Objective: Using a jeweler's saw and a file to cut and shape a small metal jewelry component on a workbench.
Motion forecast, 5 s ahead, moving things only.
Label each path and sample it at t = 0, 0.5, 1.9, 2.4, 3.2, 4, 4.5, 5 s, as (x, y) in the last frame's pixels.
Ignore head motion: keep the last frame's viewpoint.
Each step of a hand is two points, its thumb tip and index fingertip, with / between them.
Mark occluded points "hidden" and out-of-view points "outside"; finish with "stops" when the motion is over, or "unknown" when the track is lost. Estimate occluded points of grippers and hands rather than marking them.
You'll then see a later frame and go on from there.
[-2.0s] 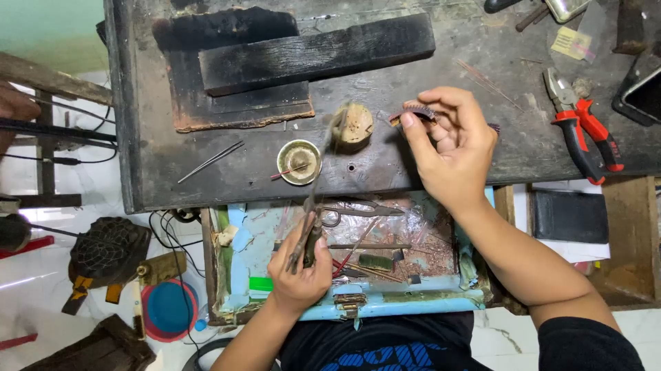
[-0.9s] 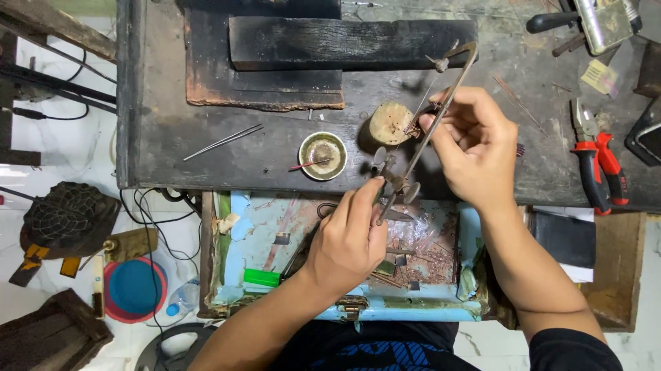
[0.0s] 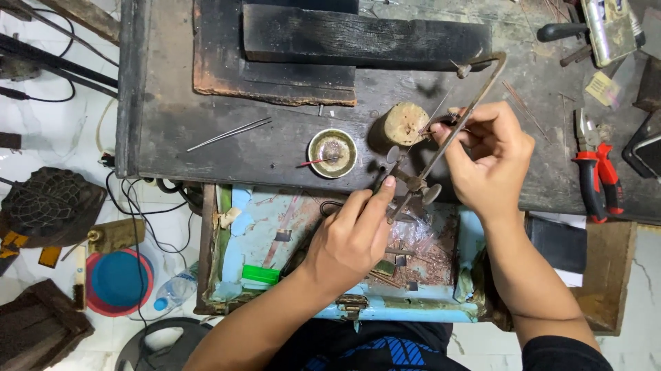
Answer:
jeweler's saw with green handle: (421, 175) (425, 171) (425, 176) (420, 187) (428, 173) (424, 179) (434, 165) (391, 176)
curved patterned copper jewelry piece: (442, 122) (443, 121) (446, 123) (443, 121) (442, 123) (442, 123) (443, 123) (487, 123)
left hand: (374, 211)/(392, 183) (376, 212)/(393, 184) (384, 219)/(395, 185) (378, 244)/(384, 206) (388, 214)/(400, 176) (382, 225)/(392, 188) (389, 207)/(400, 172) (357, 220)/(367, 199)
right hand: (445, 124)/(463, 122) (444, 124)/(463, 122) (441, 124)/(463, 129) (441, 126)/(464, 127) (439, 126)/(461, 131) (438, 125)/(460, 126) (439, 125)/(458, 130) (479, 126)/(510, 125)

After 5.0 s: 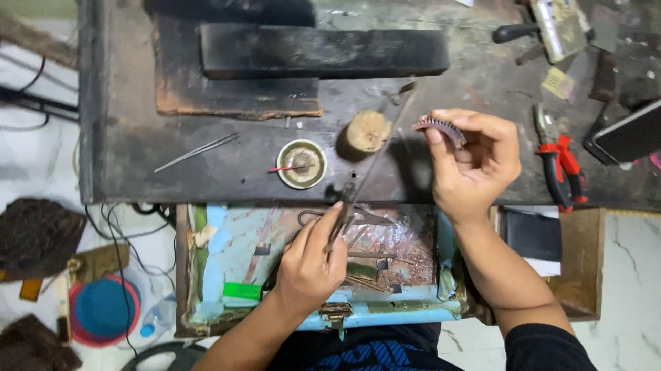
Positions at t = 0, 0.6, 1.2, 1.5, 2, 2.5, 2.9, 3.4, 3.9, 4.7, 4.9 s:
jeweler's saw with green handle: (358, 182) (358, 178) (323, 125) (319, 124) (337, 133) (321, 178) (351, 173) (353, 180) stops
curved patterned copper jewelry piece: (442, 126) (466, 176) (442, 212) (458, 205) (467, 211) (462, 176) (437, 124) (408, 128) (397, 148) (396, 148) (391, 149)
left hand: (329, 229)/(337, 207) (341, 230)/(337, 207) (414, 218)/(373, 167) (389, 195)/(363, 154) (403, 209)/(382, 168) (339, 234)/(336, 201) (334, 220)/(339, 193) (333, 219)/(340, 187) (330, 218)/(337, 186) (337, 218)/(341, 185) (336, 218)/(340, 185)
right hand: (435, 129)/(463, 127) (454, 180)/(493, 180) (433, 220)/(463, 213) (447, 206)/(485, 204) (454, 212)/(493, 209) (444, 180)/(480, 161) (421, 123)/(433, 110) (412, 132)/(439, 103) (394, 160)/(393, 173) (394, 159)/(396, 163) (386, 168)/(390, 166)

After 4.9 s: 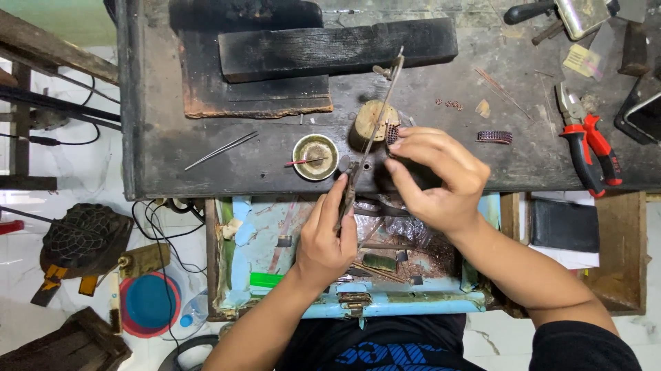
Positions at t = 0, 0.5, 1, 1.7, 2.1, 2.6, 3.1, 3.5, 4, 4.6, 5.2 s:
jeweler's saw with green handle: (360, 167) (390, 182) (391, 179) (387, 176) (387, 172) (383, 170) (382, 178) (386, 163) (378, 191) (377, 181) (382, 166)
left hand: (345, 205)/(347, 173) (351, 216)/(359, 185) (356, 222)/(359, 187) (354, 219)/(358, 184) (352, 217)/(358, 183) (352, 221)/(356, 184) (348, 221)/(354, 190) (352, 204)/(361, 171) (341, 240)/(346, 205) (346, 220)/(344, 193) (351, 201)/(359, 169)
right hand: (389, 154)/(392, 152) (397, 130)/(401, 116) (394, 135)/(399, 122) (395, 131)/(401, 124) (382, 162)/(402, 125) (389, 158)/(404, 120) (387, 157)/(402, 124) (383, 159)/(404, 122) (385, 159)/(402, 125) (387, 155)/(402, 124) (384, 157)/(405, 119)

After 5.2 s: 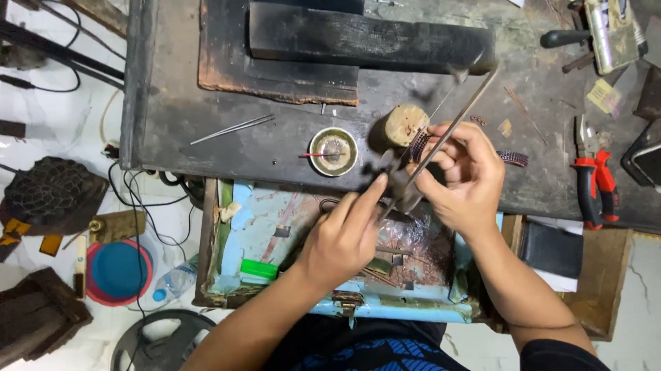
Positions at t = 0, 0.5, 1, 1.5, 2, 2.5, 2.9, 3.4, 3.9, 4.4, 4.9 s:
jeweler's saw with green handle: (413, 177) (398, 198) (407, 177) (369, 201) (377, 196) (378, 195) (377, 194) (385, 193) (414, 194) (409, 195) (406, 198)
curved patterned copper jewelry piece: (418, 145) (419, 147) (419, 145) (424, 146) (429, 152) (433, 150) (435, 144) (423, 146) stops
left hand: (374, 208)/(390, 177) (363, 232)/(376, 200) (366, 212)/(381, 181) (338, 251)/(345, 220) (346, 252)/(352, 221) (350, 254)/(353, 222) (352, 253)/(352, 221) (355, 253)/(359, 220) (369, 231)/(381, 200) (364, 234)/(377, 201) (367, 236)/(376, 205)
right hand: (409, 165)/(436, 131) (410, 167)/(434, 132) (416, 163)/(435, 132) (415, 166)/(441, 132) (418, 173)/(444, 138) (423, 171)/(450, 135) (426, 164)/(450, 131) (415, 168)/(435, 135) stops

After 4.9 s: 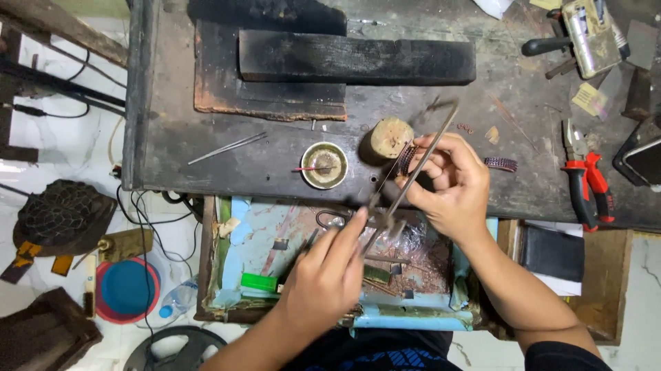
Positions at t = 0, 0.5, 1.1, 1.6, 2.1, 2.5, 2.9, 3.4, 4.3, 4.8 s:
jeweler's saw with green handle: (393, 206) (403, 184) (402, 184) (387, 209) (396, 191) (393, 180) (386, 188) (384, 204) (301, 273) (272, 230)
curved patterned copper jewelry piece: (406, 158) (405, 157) (405, 159) (405, 159) (405, 158) (402, 157) (403, 157) (408, 158) (469, 187) (470, 199)
left hand: (357, 245)/(363, 214) (367, 217)/(372, 191) (367, 220)/(377, 190) (348, 248)/(361, 217) (361, 227)/(375, 196) (359, 218)/(369, 190) (353, 231)/(365, 198) (344, 250)/(358, 216) (295, 316)/(306, 296) (271, 252)/(265, 236)
right hand: (399, 178)/(422, 144) (406, 173)/(422, 143) (399, 180)/(422, 143) (398, 178)/(422, 144) (398, 180)/(420, 145) (400, 177)/(421, 146) (400, 175)/(421, 144) (402, 177)/(422, 145) (496, 219)/(478, 154) (503, 234)/(481, 165)

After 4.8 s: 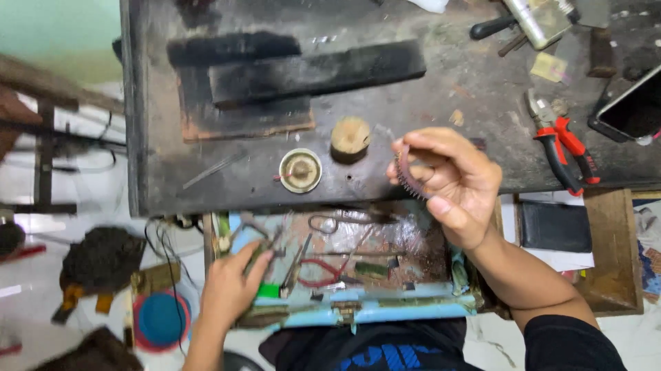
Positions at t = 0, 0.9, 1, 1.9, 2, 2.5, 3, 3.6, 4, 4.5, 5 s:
jeweler's saw with green handle: (268, 239) (265, 222) stops
curved patterned copper jewelry piece: (405, 173) (379, 239) (381, 238) (383, 241) (390, 220) (374, 162) (369, 148) (373, 145) stops
slim metal file: (349, 254) (349, 254) (349, 254) (349, 254) (349, 254) (351, 248) (330, 167) (341, 148) (348, 139) (352, 135) (354, 134)
small dark green block: (372, 271) hidden hidden (336, 227) (329, 238) (314, 238) hidden hidden hidden hidden hidden
left hand: (268, 258)/(263, 245) (355, 270)/(366, 266) (354, 273)/(365, 267) (327, 239)/(326, 228) (322, 246)/(321, 229) (340, 259)/(344, 251) (331, 207)/(336, 188) (344, 189)/(352, 166) (340, 181)/(354, 164) (344, 180)/(361, 159) (344, 185)/(356, 161)
right hand: (433, 198)/(414, 142) (389, 253)/(377, 218) (390, 251)/(377, 217) (390, 258)/(382, 218) (401, 238)/(391, 196) (359, 169)/(365, 150) (365, 150)/(371, 149) (363, 144)/(372, 142) stops

